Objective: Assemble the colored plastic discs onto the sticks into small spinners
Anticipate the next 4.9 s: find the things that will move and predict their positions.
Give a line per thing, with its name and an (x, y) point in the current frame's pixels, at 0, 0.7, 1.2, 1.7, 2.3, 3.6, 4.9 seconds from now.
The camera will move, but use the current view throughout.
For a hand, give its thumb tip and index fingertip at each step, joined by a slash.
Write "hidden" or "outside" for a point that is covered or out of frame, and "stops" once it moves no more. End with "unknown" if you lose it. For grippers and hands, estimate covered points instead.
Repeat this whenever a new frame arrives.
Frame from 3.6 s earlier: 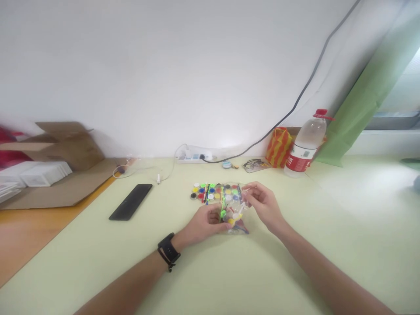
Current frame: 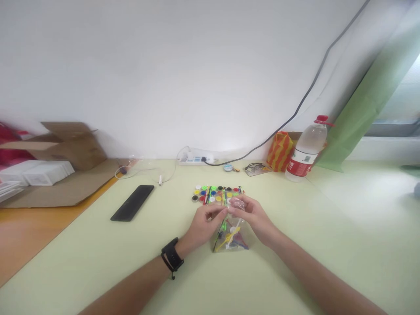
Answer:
clear plastic bag of colored parts: (230, 231) (230, 233) (224, 229) (239, 236) (236, 205) (240, 218) (234, 218)
left hand: (228, 211)/(231, 216) (221, 207)/(224, 219) (215, 202)/(217, 213) (226, 214)/(227, 209) (212, 204)/(224, 196) (234, 224)/(234, 219) (238, 233)/(236, 209)
right hand: (231, 209)/(231, 205) (227, 217)/(228, 206) (232, 207)/(233, 212) (243, 205)/(243, 207) (249, 201)/(247, 193) (254, 196)/(254, 184) (242, 205)/(247, 210)

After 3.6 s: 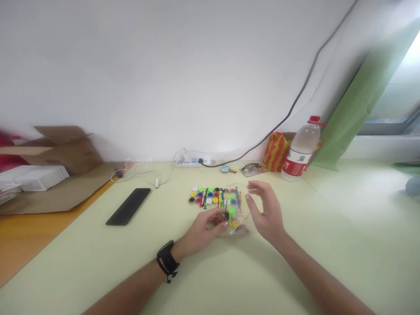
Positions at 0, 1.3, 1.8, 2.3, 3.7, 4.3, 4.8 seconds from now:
left hand: (230, 225)/(230, 220) (234, 234)/(232, 210) (231, 229)/(231, 222) (232, 227)/(231, 214) (233, 226)/(233, 216) (233, 227)/(234, 217) (233, 230)/(233, 219)
right hand: (249, 196)/(248, 185) (237, 206)/(241, 211) unknown

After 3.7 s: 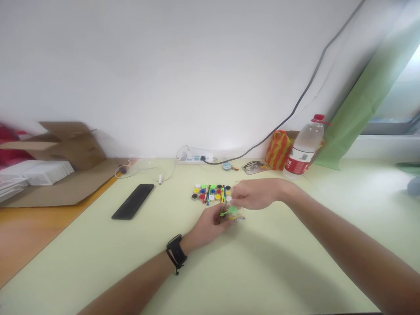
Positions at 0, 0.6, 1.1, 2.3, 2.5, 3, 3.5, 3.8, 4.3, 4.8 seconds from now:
clear plastic bag of colored parts: (232, 213) (233, 215) (234, 216) (229, 233) (228, 231) (229, 229) (227, 232) (228, 236) stops
left hand: (236, 222)/(235, 212) (236, 222)/(236, 213) (236, 225)/(236, 215) (223, 206)/(224, 208) (221, 205)/(223, 202) (213, 202)/(219, 204) (221, 205)/(221, 203) (224, 209)/(224, 204) (225, 211)/(225, 208) (224, 210)/(224, 208)
right hand: (233, 205)/(251, 204) (223, 213)/(250, 211) (246, 195)/(241, 180) (236, 207)/(240, 213) (237, 206)/(236, 207) (242, 205)/(236, 205) (237, 207)/(233, 202) (233, 207)/(231, 215) stops

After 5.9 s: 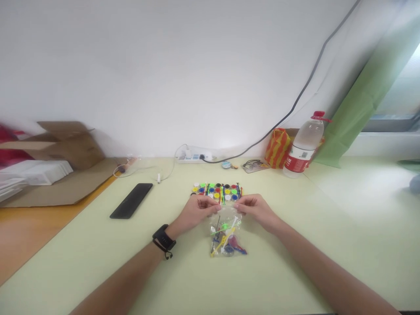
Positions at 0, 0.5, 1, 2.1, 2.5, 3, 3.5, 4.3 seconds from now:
clear plastic bag of colored parts: (227, 234) (225, 230) (226, 227) (227, 223) (225, 221) (225, 221) (229, 235) (224, 231)
left hand: (221, 208)/(220, 210) (220, 206)/(219, 202) (215, 204)/(218, 202) (216, 205)/(218, 201) (217, 204)/(218, 203) (219, 205)/(219, 201) (227, 215)/(228, 217) (219, 210)/(215, 214)
right hand: (233, 206)/(236, 211) (232, 206)/(233, 208) (237, 205)/(233, 202) (237, 204)/(233, 201) (236, 203)/(232, 202) (236, 205)/(233, 200) (229, 214)/(229, 222) (244, 208)/(263, 213)

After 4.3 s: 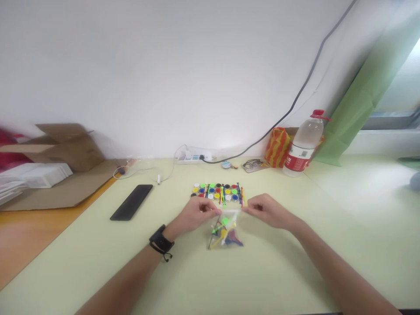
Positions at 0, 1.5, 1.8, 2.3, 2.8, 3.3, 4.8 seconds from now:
clear plastic bag of colored parts: (225, 231) (232, 238) (269, 226) (279, 195) (285, 178) stops
left hand: (220, 211)/(216, 215) (226, 217)/(222, 221) (224, 209)/(225, 227) (225, 210)/(227, 227) stops
right hand: (245, 208)/(264, 213) (241, 220)/(246, 225) (271, 208)/(279, 213) (279, 183)/(280, 188) (276, 188)/(273, 187) (249, 200)/(240, 197) (250, 200)/(245, 197)

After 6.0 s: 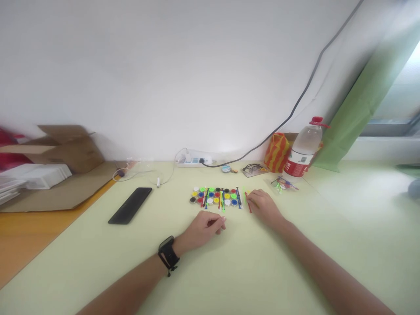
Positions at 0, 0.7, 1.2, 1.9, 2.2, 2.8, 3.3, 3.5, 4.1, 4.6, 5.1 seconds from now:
blue plastic disc: (234, 202) (234, 202) (234, 202) (234, 202) (234, 202) (234, 202) (234, 202) (234, 202) (235, 203) (233, 231) (234, 232)
left hand: (225, 218)/(223, 233) (226, 219)/(224, 234) (226, 220)/(224, 235) (227, 220)/(223, 236) (226, 220)/(223, 236) (227, 221)/(223, 236) (227, 221)/(223, 237) (227, 221)/(223, 236) (227, 225)/(224, 238) (232, 234)/(232, 226) (232, 235)/(233, 231)
right hand: (251, 201)/(247, 203) (248, 204)/(242, 200) (247, 207)/(241, 206) (253, 201)/(249, 199) (253, 203)/(250, 202) (250, 204)/(247, 204) (254, 203)/(251, 203) (254, 203)/(253, 205) (244, 212)/(235, 204) (239, 220)/(234, 223) (241, 199)/(238, 199)

